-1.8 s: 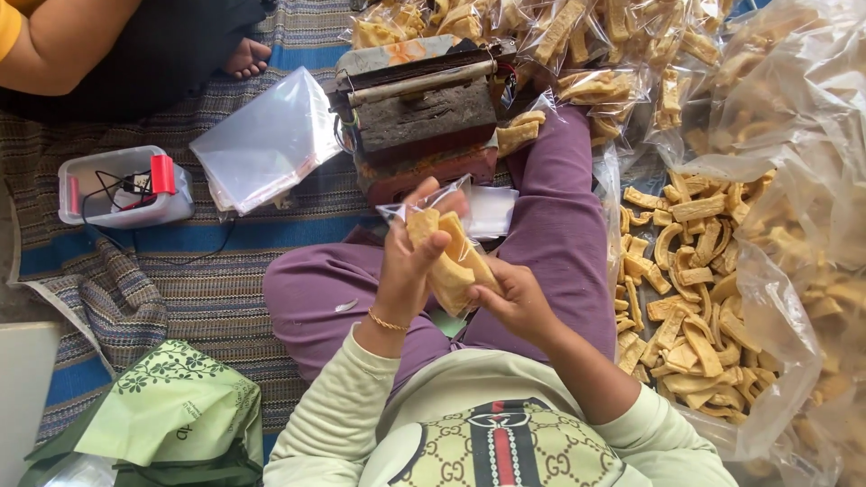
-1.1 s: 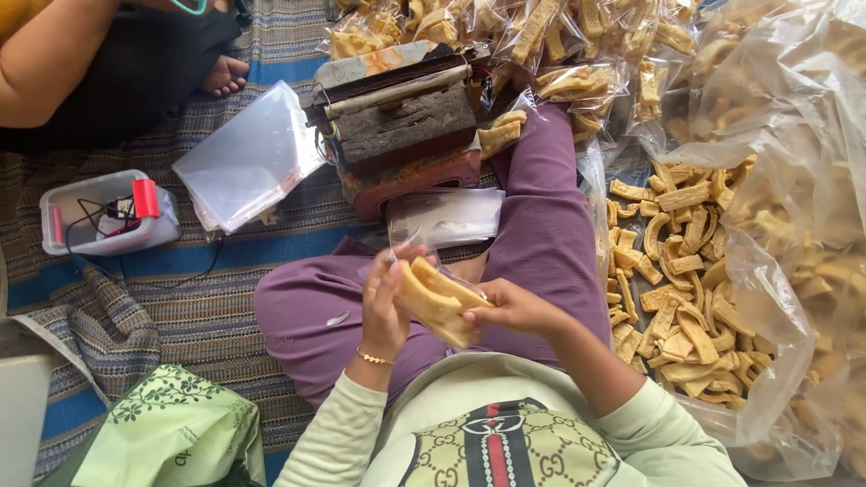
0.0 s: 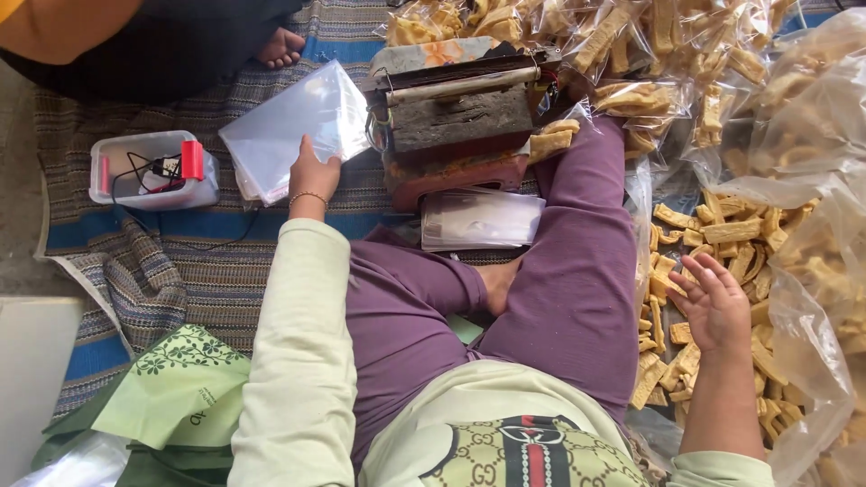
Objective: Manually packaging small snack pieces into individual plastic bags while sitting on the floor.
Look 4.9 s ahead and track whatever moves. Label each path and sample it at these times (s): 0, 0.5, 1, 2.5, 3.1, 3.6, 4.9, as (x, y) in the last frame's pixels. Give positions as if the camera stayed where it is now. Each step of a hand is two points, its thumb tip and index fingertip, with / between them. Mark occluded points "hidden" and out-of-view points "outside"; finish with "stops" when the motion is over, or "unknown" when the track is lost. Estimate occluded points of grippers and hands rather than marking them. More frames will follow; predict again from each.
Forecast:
small clear plastic bag: hidden hidden hidden (387, 263) (460, 295) (559, 324) (419, 238)
pair of yellow snack strips: hidden hidden hidden (726, 363) (752, 350) (698, 282) (549, 284)
left hand: (337, 163)/(308, 141) (391, 217)/(387, 216) (443, 252)/(441, 220) (363, 275)/(357, 244) (457, 299)/(460, 291) (557, 346)/(565, 337) (462, 271)/(455, 268)
right hand: (707, 272)/(703, 257) (683, 351)/(703, 342) (681, 372)/(723, 366) (706, 376)/(748, 366) (737, 368)/(767, 360) (730, 313)/(711, 271) (585, 309)/(572, 252)

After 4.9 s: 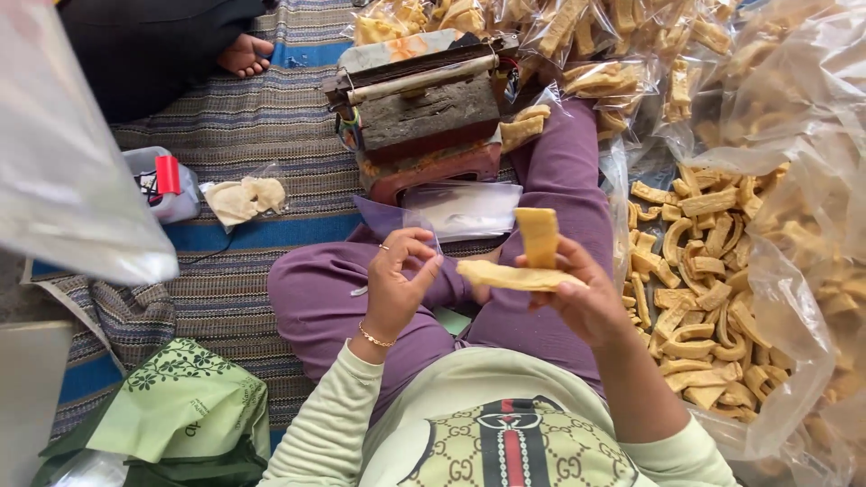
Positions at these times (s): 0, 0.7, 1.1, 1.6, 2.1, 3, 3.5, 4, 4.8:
small clear plastic bag: (395, 227) (419, 241) (440, 243) (467, 246) (499, 289) (495, 295) (472, 256) (494, 273) (494, 319)
pair of yellow snack strips: (528, 264) (522, 252) (490, 268) (487, 259) (499, 306) (492, 308) (469, 267) (491, 278) (489, 327)
yellow snack strip: hidden hidden hidden hidden hidden hidden (650, 254) (563, 212) (503, 303)
left hand: (441, 258)/(433, 255) (459, 266)/(474, 256) (482, 271)/(486, 249) (474, 272)/(488, 242) (490, 309)/(495, 239) (486, 326)/(493, 279) (467, 287)/(466, 237) (476, 305)/(487, 253) (503, 325)/(508, 293)
right hand: (564, 286)/(549, 230) (530, 269)/(537, 225) (502, 291)/(509, 240) (505, 281)/(502, 255) (503, 290)/(507, 294) (733, 237)/(722, 229) (639, 258)/(657, 249) (574, 200)/(602, 160) (507, 283)/(502, 282)

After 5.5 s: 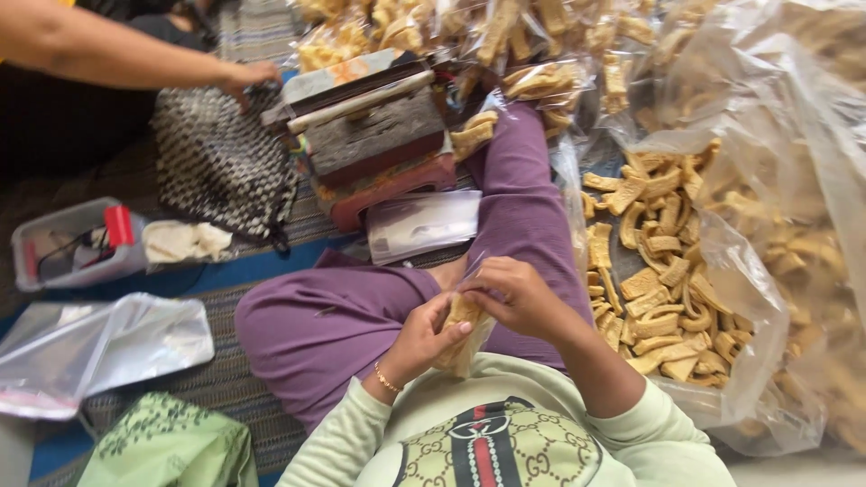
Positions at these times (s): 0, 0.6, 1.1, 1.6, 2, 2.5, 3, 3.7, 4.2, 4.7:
small clear plastic bag: (463, 330) (470, 335) (455, 316) (442, 307) (442, 283) (431, 278) (412, 209) (394, 169) (393, 172) (360, 260)
pair of yellow snack strips: (460, 338) (466, 342) (451, 324) (437, 311) (440, 285) (429, 278) (412, 212) (396, 177) (395, 179) (361, 263)
left hand: (473, 331)/(476, 302) (476, 329)/(481, 310) (459, 321)/(458, 282) (423, 282)/(429, 268) (408, 287)/(411, 290) (396, 288)/(403, 272) (378, 203)/(379, 207) (343, 129)/(344, 133) (345, 135)/(346, 135) (319, 230)/(325, 228)
right hand: (464, 294)/(464, 293) (478, 296)/(489, 293) (486, 297)/(480, 290) (497, 275)/(491, 271) (488, 285)/(491, 284) (474, 277)/(475, 277) (434, 183)/(434, 187) (407, 106)/(409, 108) (407, 109)/(409, 110) (394, 194)/(389, 191)

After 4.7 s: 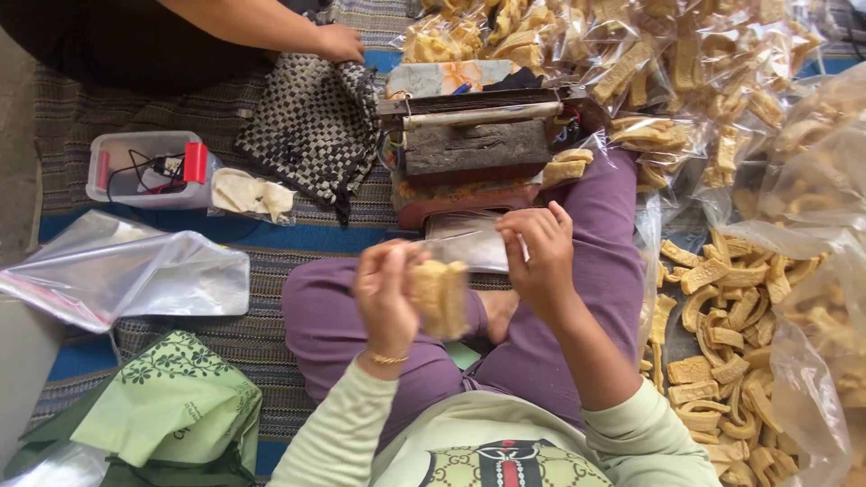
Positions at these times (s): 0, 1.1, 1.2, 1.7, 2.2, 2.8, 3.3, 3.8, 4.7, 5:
small clear plastic bag: (440, 294) outside (511, 377) hidden hidden hidden hidden hidden hidden hidden
pair of yellow snack strips: (440, 296) outside (511, 380) hidden hidden hidden hidden hidden hidden hidden
small clear plastic bag: hidden hidden hidden hidden hidden (494, 260) (611, 410) (571, 373) (509, 329) (506, 316)
left hand: (408, 251)/(413, 250) outside outside/(473, 370) (466, 268)/(456, 245) (466, 270)/(456, 245) (454, 272)/(433, 237) (590, 399)/(605, 392) (576, 368)/(579, 329) (477, 302)/(486, 288) (455, 304)/(460, 274)
right hand: (494, 236)/(488, 230) (540, 460)/(524, 436) (562, 405)/(549, 400) (537, 345)/(526, 318) (663, 433)/(736, 428) (717, 372)/(732, 357) (685, 375)/(714, 365) (580, 379)/(583, 352) (678, 376)/(715, 359) (684, 381)/(705, 367)

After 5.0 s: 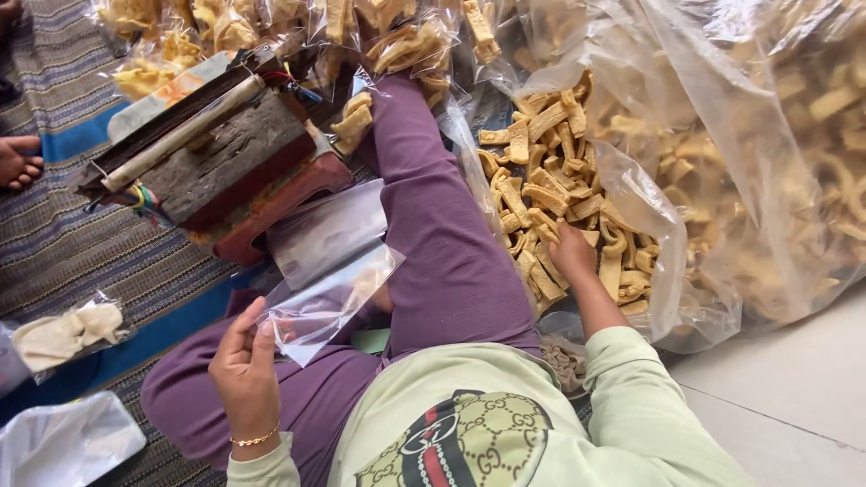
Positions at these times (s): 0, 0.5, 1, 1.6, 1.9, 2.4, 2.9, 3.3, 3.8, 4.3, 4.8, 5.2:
small clear plastic bag: (332, 306) (325, 323) (295, 350) (264, 299) (277, 310) (282, 308) (312, 327) (323, 328) (333, 321) (352, 326) (378, 374) (375, 371)
bunch of yellow snack strips: (545, 227) (546, 208) (512, 196) (359, 315) (372, 306) (351, 311) (343, 312) (355, 308) (334, 312) (350, 324) (379, 380) (372, 384)
left hand: (271, 330)/(261, 300) (258, 347)/(251, 336) (253, 345)/(246, 353) (330, 319)/(333, 293) (342, 322)/(334, 289) (352, 323)/(354, 296) (331, 325)/(325, 297) (330, 327)/(319, 290) (337, 328)/(327, 280) (367, 353)/(355, 302) (398, 366)/(397, 337) (395, 382)/(395, 353)
right hand: (552, 245)/(561, 224) (546, 213)/(558, 186) (518, 202)/(520, 181) (385, 319)/(359, 304) (384, 308)/(366, 286) (375, 317)/(362, 303) (374, 329)/(353, 310) (387, 290)/(372, 266) (349, 341)/(334, 309) (373, 302)/(366, 299) (371, 342)/(382, 342) (381, 341)/(391, 338)

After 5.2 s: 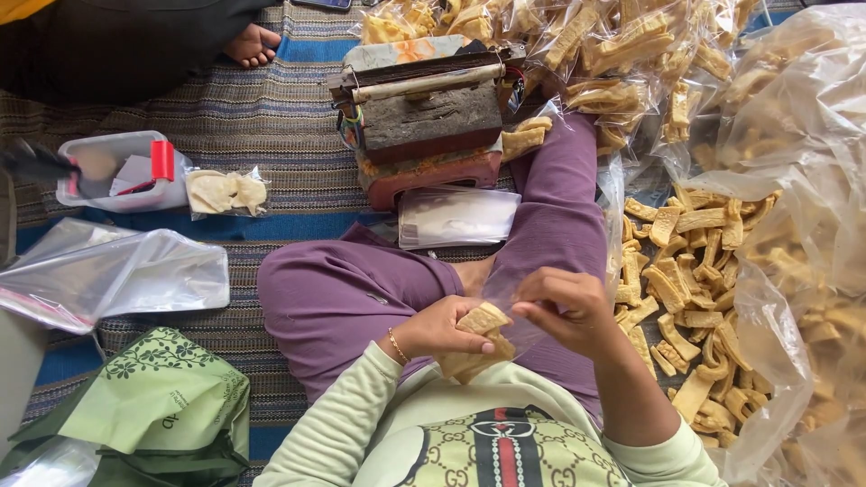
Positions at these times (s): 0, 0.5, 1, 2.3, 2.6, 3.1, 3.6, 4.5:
small clear plastic bag: (484, 333) (455, 320) (474, 329) (459, 307) (472, 323) (472, 312) (411, 275) (391, 259)
bunch of yellow snack strips: (476, 342) (453, 336) (470, 343) (456, 324) (471, 340) (473, 329) (416, 294) (402, 279)
left hand: (492, 353)/(500, 329) (449, 305)/(472, 294) (463, 319)/(490, 306) (466, 316)/(471, 282) (473, 346)/(486, 299) (470, 340)/(481, 320) (414, 297)/(421, 272) (391, 284)/(398, 264)
right hand: (513, 309)/(520, 312) (629, 384)/(630, 390) (601, 440)/(602, 422) (554, 302)/(550, 290) (647, 275)/(650, 263) (609, 318)/(630, 302) (606, 317)/(626, 305) (625, 316)/(639, 309)

